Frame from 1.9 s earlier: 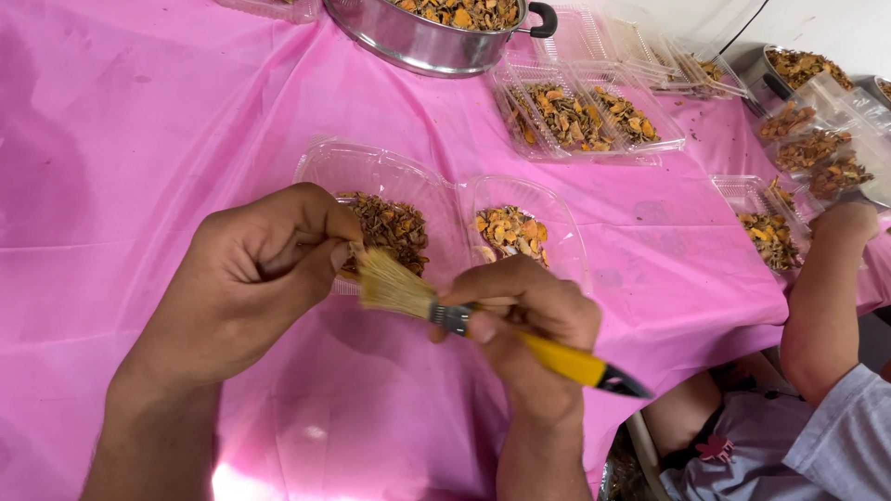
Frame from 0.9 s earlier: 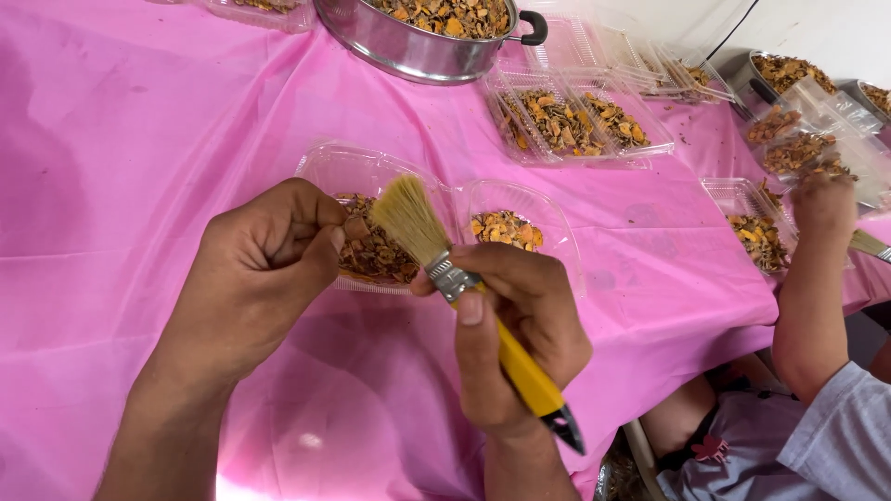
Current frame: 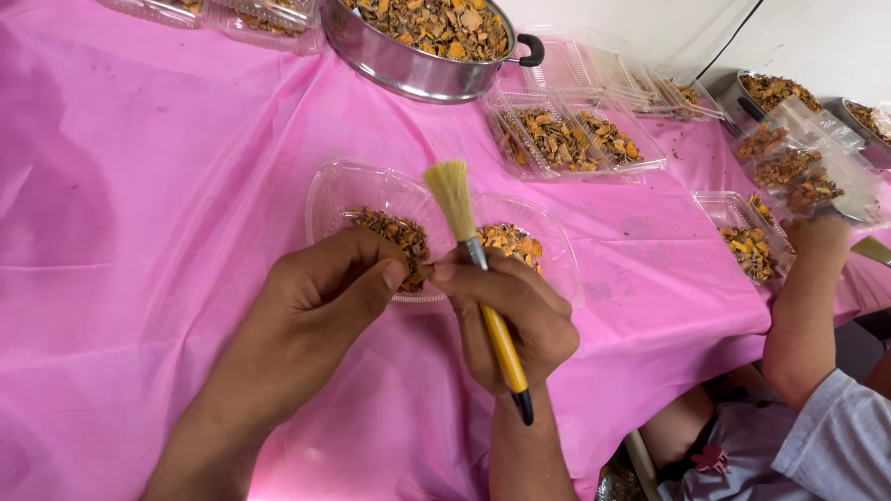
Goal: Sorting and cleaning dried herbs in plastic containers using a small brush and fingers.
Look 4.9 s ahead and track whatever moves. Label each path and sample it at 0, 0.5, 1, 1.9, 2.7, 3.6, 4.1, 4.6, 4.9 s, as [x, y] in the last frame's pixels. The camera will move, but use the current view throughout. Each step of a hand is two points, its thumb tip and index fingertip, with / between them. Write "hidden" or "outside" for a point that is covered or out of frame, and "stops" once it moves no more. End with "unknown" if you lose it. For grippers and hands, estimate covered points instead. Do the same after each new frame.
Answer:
small paintbrush with yellow and black handle: [484, 289] [471, 299] [455, 320] [443, 324] [490, 307] [526, 240] [424, 242] [454, 228] [458, 244]
tan dried herb slice: [419, 271] [407, 273] [366, 230] [355, 223] [363, 230] hidden hidden hidden hidden
left hand: [400, 266]/[408, 289] [394, 280]/[394, 300] [362, 242]/[356, 265] [355, 250]/[369, 256] [355, 245]/[356, 261] [333, 266]/[350, 252] [322, 273]/[331, 259] [335, 254]/[346, 241] [376, 264]/[391, 255]
right hand: [449, 278]/[445, 276] [438, 292]/[429, 281] [441, 322]/[452, 279] [425, 324]/[417, 289] [475, 292]/[451, 276] [503, 237]/[475, 226] [456, 276]/[395, 263] [410, 228]/[394, 232] [405, 241]/[392, 242]

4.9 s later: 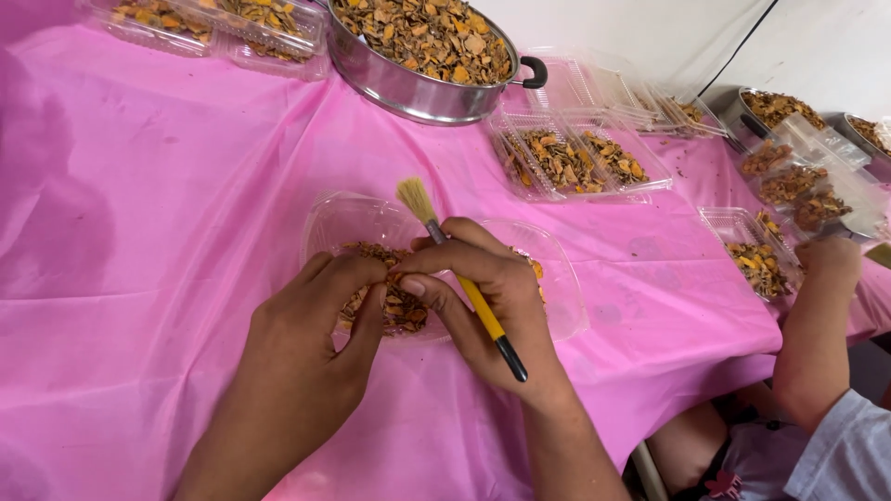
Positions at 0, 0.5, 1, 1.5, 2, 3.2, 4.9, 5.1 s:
small paintbrush with yellow and black handle: [464, 278] [457, 298] [464, 308] [457, 313] [482, 342] [453, 322] outside outside
orange dried herb slice: [391, 278] [396, 291] [400, 299] [395, 299] [367, 273] [393, 306] [372, 263] [382, 259]
left hand: [379, 296]/[395, 287] [385, 311]/[396, 317] [388, 313]/[403, 311] [381, 315]/[386, 326] [352, 285]/[359, 299] [377, 323]/[389, 333] [365, 284]/[365, 301] [375, 272]/[376, 291]
right hand: [409, 276]/[396, 276] [418, 286]/[398, 290] [417, 292]/[410, 297] [411, 299]/[403, 286] [449, 314]/[451, 293] [397, 316]/[408, 284] [612, 235]/[613, 235] [814, 251]/[849, 253]

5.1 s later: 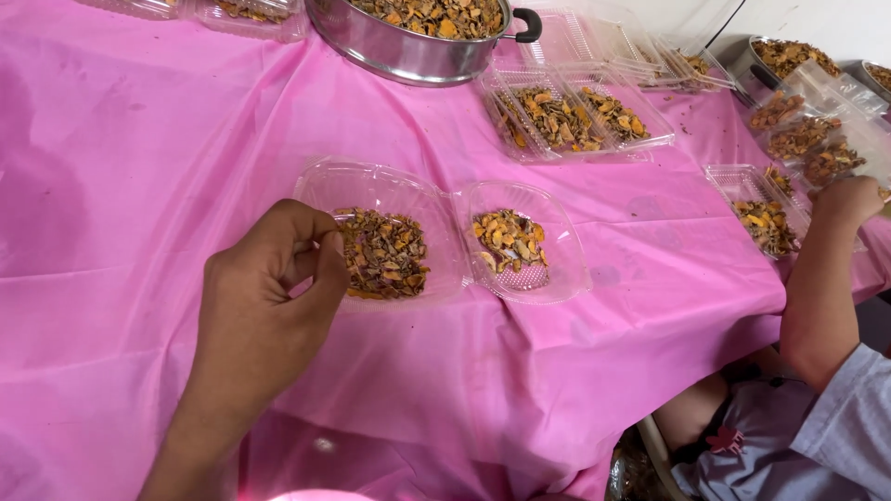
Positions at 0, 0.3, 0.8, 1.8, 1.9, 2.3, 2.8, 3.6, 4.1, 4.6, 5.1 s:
small paintbrush with yellow and black handle: [494, 472] [520, 442] [551, 236] [414, 226] [411, 226] [425, 217] [436, 233] [447, 240] [451, 259] [459, 341] [426, 339]
small brown dried herb piece: hidden hidden hidden hidden hidden hidden [373, 231] [380, 229] [392, 241] [347, 226] [346, 214]
left hand: [336, 242]/[337, 262] [342, 249]/[347, 264] [346, 263]/[361, 250] [308, 261]/[327, 242] [307, 258]/[326, 241] [323, 248]/[332, 231] [359, 244]/[373, 219] [365, 249]/[385, 237] [380, 264]/[399, 260] [345, 238]/[352, 252] [344, 239]/[351, 254]
right hand: [820, 203]/[857, 203] [681, 357]/[644, 349] [492, 222]/[501, 222] [398, 253]/[381, 246] [400, 256]/[383, 252] [378, 252]/[390, 232] [402, 238]/[383, 221] [392, 226]/[394, 222] [399, 243]/[406, 242] [420, 307]/[408, 290] [413, 322]/[399, 295]

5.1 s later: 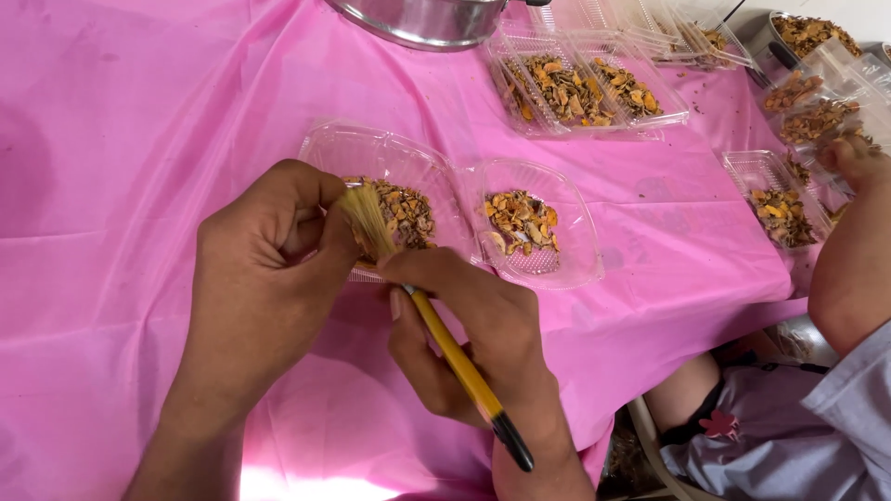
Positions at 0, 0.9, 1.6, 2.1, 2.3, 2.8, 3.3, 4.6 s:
small paintbrush with yellow and black handle: [433, 321] [469, 267] [465, 297] [455, 250] [576, 201] [461, 186] [417, 190] [480, 196]
small brown dried herb piece: [349, 186] [405, 252] [351, 198] [380, 220] hidden hidden hidden hidden
left hand: [347, 213]/[354, 229] [388, 267]/[407, 262] [338, 213]/[362, 217] [363, 234]/[383, 234] [330, 215]/[343, 198] [312, 233]/[324, 232] [290, 237]/[305, 235] [321, 215]/[329, 214]
right hand: [420, 303]/[406, 274] [425, 257]/[416, 240] [431, 284]/[439, 245] [393, 223]/[396, 219] [507, 175]/[511, 180] [418, 196]/[403, 192] [382, 216]/[372, 214] [465, 175]/[435, 178]

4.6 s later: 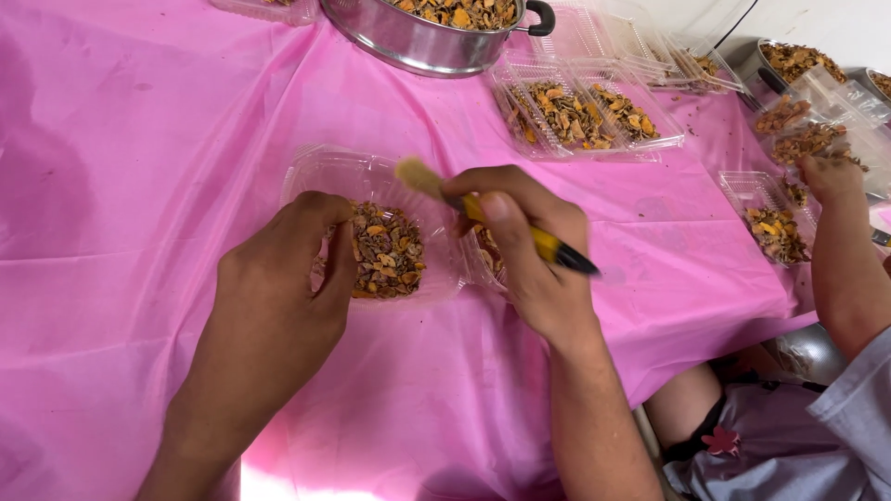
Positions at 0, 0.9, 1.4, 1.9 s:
small paintbrush with yellow and black handle: [494, 217] [437, 234] [436, 227] [417, 226]
tiny dried herb fragment: hidden [385, 227] [383, 232] [363, 226]
left hand: [343, 234]/[350, 233] [377, 253]/[383, 235] [375, 256]/[383, 252] [357, 248]/[355, 250]
right hand: [481, 198]/[451, 200] [398, 232]/[389, 233] [388, 227]/[395, 254] [370, 220]/[385, 247]

